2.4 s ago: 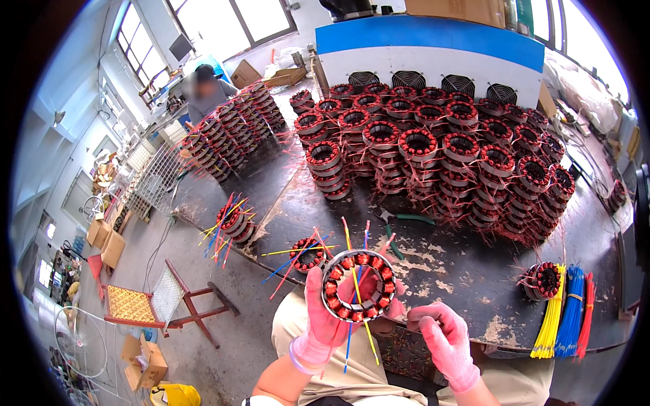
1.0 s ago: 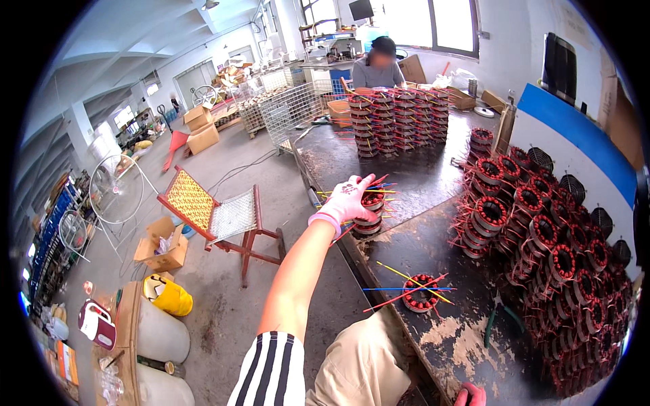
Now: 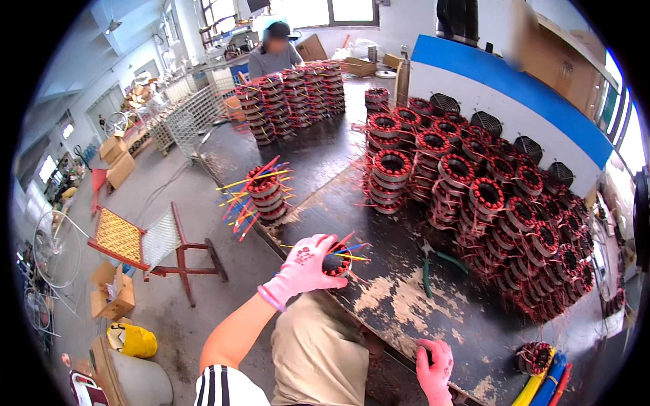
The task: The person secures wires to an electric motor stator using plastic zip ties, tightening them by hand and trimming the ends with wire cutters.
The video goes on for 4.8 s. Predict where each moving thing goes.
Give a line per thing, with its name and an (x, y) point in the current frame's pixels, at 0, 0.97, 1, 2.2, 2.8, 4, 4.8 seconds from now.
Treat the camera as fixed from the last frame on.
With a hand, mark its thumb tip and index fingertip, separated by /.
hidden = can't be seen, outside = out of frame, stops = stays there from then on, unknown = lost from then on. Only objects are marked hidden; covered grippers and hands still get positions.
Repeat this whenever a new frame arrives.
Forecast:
copper-wound stator with colored leads: (334, 260) (257, 172) stops
copper-wound stator: (537, 357) (537, 357) (537, 357) (466, 354) (449, 355) (448, 363) (442, 369)
yellow lead wire: hidden hidden hidden hidden hidden outside (429, 345)
left hand: (340, 280)/(330, 233) (261, 197)/(254, 149) (264, 196)/(258, 147) (437, 388)/(455, 364) (432, 366)/(451, 355) (424, 374)/(444, 362) (447, 351)/(459, 344)
right hand: (419, 350)/(419, 344) (414, 348)/(415, 342) (416, 347)/(417, 342) (430, 366)/(441, 359) (495, 376)/(503, 369) outside (442, 377)/(448, 374)

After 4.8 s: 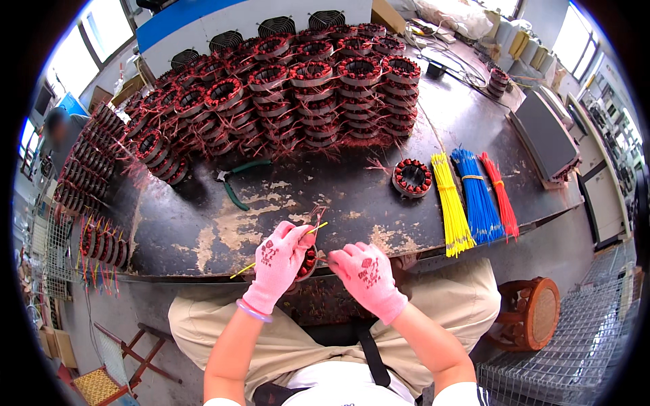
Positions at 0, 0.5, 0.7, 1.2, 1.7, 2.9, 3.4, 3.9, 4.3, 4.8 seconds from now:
yellow lead wire: (279, 251) (287, 251) (287, 252) (289, 257) (282, 263) (285, 263) (288, 261) stops
left hand: (305, 242)/(309, 227) (312, 242)/(317, 225) (314, 239)/(316, 228) (318, 249)/(320, 238) (323, 252)/(324, 243) (326, 258)/(328, 251) stops
right hand: (332, 267)/(334, 259) (324, 241)/(322, 247) (319, 243)/(318, 246) (343, 255)/(342, 245) (342, 246)/(338, 239) (342, 261)/(343, 247) (346, 257)/(343, 238) (347, 256)/(346, 245) (345, 257)/(351, 242) (344, 264)/(342, 249)

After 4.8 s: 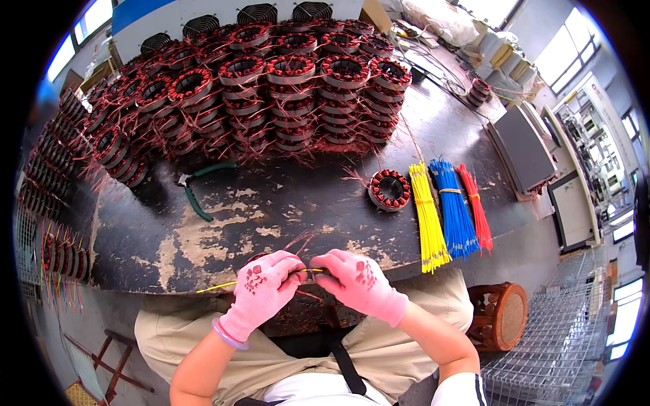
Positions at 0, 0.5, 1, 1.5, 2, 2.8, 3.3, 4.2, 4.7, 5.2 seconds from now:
yellow lead wire: (260, 278) (262, 280) (249, 279) (247, 280) (243, 279) (247, 278) (252, 277) (247, 273) stops
blue lead wire: hidden hidden hidden hidden hidden hidden hidden (471, 258) (240, 269) (244, 275)
left hand: (297, 276)/(300, 270) (298, 282)/(300, 276) (287, 278)/(292, 271) (292, 278)/(295, 272) (293, 277)/(293, 269) (292, 262)/(288, 244) (274, 259)/(272, 244) (291, 271)/(290, 245) (264, 263)/(274, 247) (279, 260)/(282, 248)
right hand: (317, 281)/(314, 265) (329, 267)/(334, 275) (312, 276)/(310, 259) (311, 281)/(312, 267) (316, 280)/(305, 264) (326, 272)/(316, 262) (457, 255)/(455, 275) (466, 290)/(463, 303) (301, 262)/(303, 255) (300, 262)/(300, 256)

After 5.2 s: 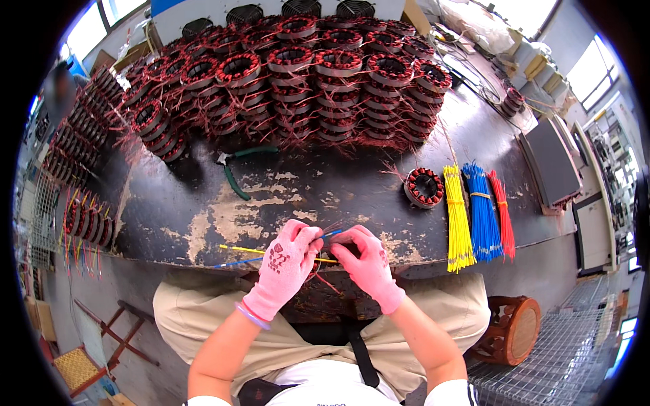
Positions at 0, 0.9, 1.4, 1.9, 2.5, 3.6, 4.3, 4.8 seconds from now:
left hand: (313, 243)/(317, 232) (330, 256)/(330, 245) (332, 257)/(332, 247) (333, 259)/(333, 251) (331, 259)/(334, 251) stops
right hand: (333, 248)/(333, 241) (342, 246)/(341, 237) (348, 261)/(343, 240) (351, 260)/(347, 248) (351, 250)/(352, 238) (345, 259)/(347, 257) stops

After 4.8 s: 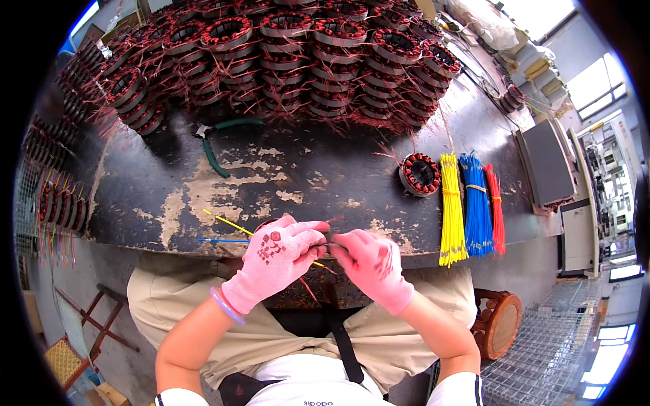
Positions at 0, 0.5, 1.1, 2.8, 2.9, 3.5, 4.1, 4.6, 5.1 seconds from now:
red lead wire: hidden hidden hidden (275, 268) (249, 244) (256, 236) (257, 228) stops
left hand: (316, 253)/(319, 243) (316, 252)/(319, 243) (321, 250)/(319, 242) (360, 296)/(383, 295) (297, 240)/(315, 230) (294, 221)/(297, 205) (299, 221)/(300, 208) stops
right hand: (331, 252)/(335, 240) (335, 251)/(335, 243) (336, 254)/(333, 243) (393, 326)/(398, 321) (359, 241)/(358, 238) (324, 218)/(324, 207) (333, 217)/(335, 213) (329, 240)/(330, 231) (312, 227)/(309, 221)

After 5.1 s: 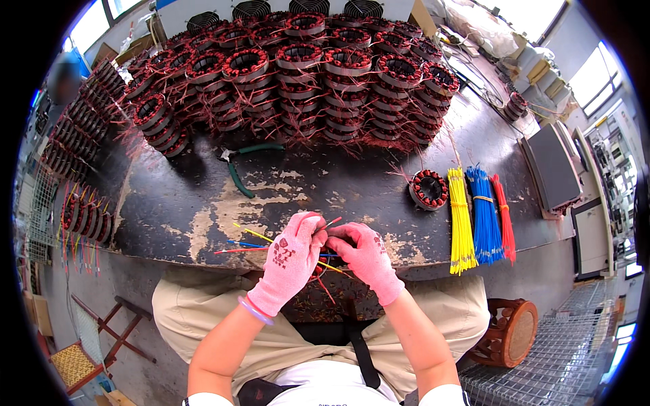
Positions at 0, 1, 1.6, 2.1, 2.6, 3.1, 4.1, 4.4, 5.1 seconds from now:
left hand: (319, 235)/(319, 221) (328, 249)/(331, 240) (336, 255)/(335, 246) (334, 256)/(336, 248) (333, 258)/(336, 250) (338, 258)/(338, 250) (336, 259)/(339, 252) stops
right hand: (330, 242)/(327, 237) (348, 245)/(345, 238) (345, 244)/(342, 238) (348, 255)/(345, 244) (347, 257)/(347, 260) (354, 257)/(349, 243) (355, 260)/(353, 251) (354, 256)/(360, 253) (353, 258)/(356, 256)

